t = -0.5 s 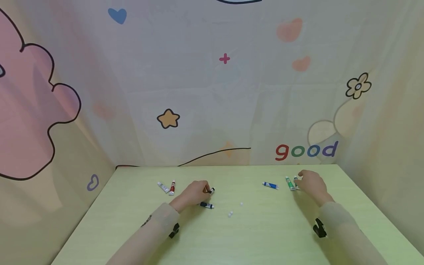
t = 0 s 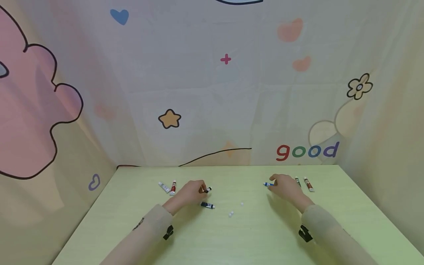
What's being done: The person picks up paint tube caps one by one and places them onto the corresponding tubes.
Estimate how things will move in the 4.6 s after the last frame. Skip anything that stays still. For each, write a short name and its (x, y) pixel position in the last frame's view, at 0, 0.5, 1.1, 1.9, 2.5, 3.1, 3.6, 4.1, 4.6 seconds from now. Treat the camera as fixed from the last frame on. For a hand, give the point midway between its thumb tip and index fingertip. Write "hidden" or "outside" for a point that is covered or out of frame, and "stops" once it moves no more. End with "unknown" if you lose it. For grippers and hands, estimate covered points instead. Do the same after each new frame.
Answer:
black paint tube: (207, 191) (202, 193) (203, 196) (203, 199) (205, 188) (210, 184) (213, 190) (218, 197) (220, 202)
small white cap: (242, 204) (242, 204) (242, 204) (241, 205) (246, 181) (246, 175) (240, 180) (237, 187) (232, 195)
left hand: (209, 189) (205, 192) (205, 196) (206, 197) (208, 187) (214, 184) (215, 190) (220, 197) (222, 202)
right hand: (268, 181) (250, 193) (243, 200) (242, 202) (245, 178) (245, 173) (240, 178) (237, 184) (232, 192)

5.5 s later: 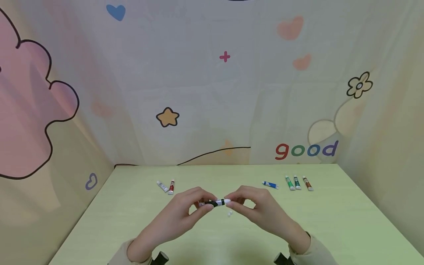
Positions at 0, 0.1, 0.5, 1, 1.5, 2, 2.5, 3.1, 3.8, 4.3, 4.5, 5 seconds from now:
black paint tube: (215, 203) (215, 204) (216, 208) (214, 205) (218, 209) (219, 212) (220, 212) (217, 208) (217, 204) (220, 207) (220, 205) (184, 168)
small white cap: (227, 202) (227, 202) (230, 207) (228, 203) (231, 208) (231, 211) hidden hidden (231, 203) (231, 204) (229, 201) (188, 162)
left hand: (217, 202) (218, 202) (220, 206) (217, 204) (221, 207) (222, 210) (223, 210) (221, 209) (221, 205) (220, 208) (218, 205) (187, 174)
right hand: (228, 200) (229, 200) (231, 204) (230, 201) (230, 206) (232, 208) (234, 206) (232, 204) (232, 203) (232, 203) (232, 199) (241, 187)

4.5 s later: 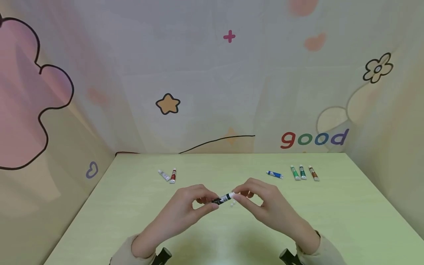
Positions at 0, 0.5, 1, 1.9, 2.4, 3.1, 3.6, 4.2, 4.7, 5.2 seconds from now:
black paint tube: (222, 199) (185, 160) (156, 151) (151, 162) (153, 173) (158, 175) (155, 175) stops
small white cap: (232, 195) (189, 153) (156, 142) (152, 155) (154, 167) (159, 170) (157, 169) hidden hidden (156, 169)
left hand: (220, 199) (188, 166) (163, 155) (158, 165) (158, 174) (162, 176) (160, 174) (165, 168) (186, 171) (202, 185)
right hand: (235, 193) (245, 181) (261, 168) (285, 156) (301, 152) (298, 151) (297, 154) (287, 155) (277, 157) (275, 168)

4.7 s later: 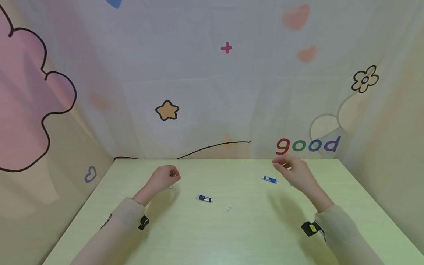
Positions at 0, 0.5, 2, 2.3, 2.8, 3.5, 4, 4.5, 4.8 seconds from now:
blue paint tube: (270, 180) (270, 180) (269, 180) (269, 180) (269, 180) (270, 166) (268, 151) (257, 156) (251, 164)
small white cap: (228, 209) (228, 209) (228, 209) (228, 209) (225, 199) (221, 184) (214, 157) (215, 155) (219, 158)
left hand: (184, 175) (199, 189) (227, 203) (230, 204) (230, 205) (223, 182) (217, 157) (218, 154) (222, 157)
right hand: (272, 162) (271, 172) (267, 178) (267, 178) (266, 178) (266, 166) (262, 152) (251, 154) (244, 161)

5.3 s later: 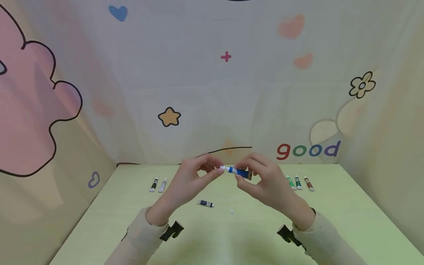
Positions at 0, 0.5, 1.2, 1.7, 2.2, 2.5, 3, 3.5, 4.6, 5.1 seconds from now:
blue paint tube: (238, 172) (237, 175) (233, 176) (238, 178) (232, 180) (236, 182) (231, 182) (237, 182) (227, 182) (225, 182)
small white cap: (223, 168) (223, 172) (221, 173) (223, 174) (221, 178) (223, 179) (221, 180) (222, 180) (221, 182) hidden
left hand: (225, 167) (226, 170) (225, 173) (228, 174) (225, 179) (227, 179) (224, 181) stops
right hand: (236, 172) (235, 173) (232, 174) (234, 176) (231, 178) stops

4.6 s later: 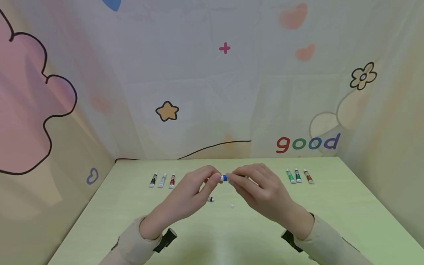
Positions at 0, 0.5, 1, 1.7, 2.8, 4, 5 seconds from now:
blue paint tube: (227, 178) (226, 178) (228, 184) (228, 183) (263, 154) (273, 176) (275, 176)
small white cap: (221, 178) hidden hidden hidden (259, 148) (267, 175) (270, 174)
left hand: (224, 180) (223, 179) (224, 180) (225, 179) (217, 176) (217, 189) (212, 195)
right hand: (231, 177) (229, 176) (228, 179) (228, 184) (262, 155) (275, 169) (276, 176)

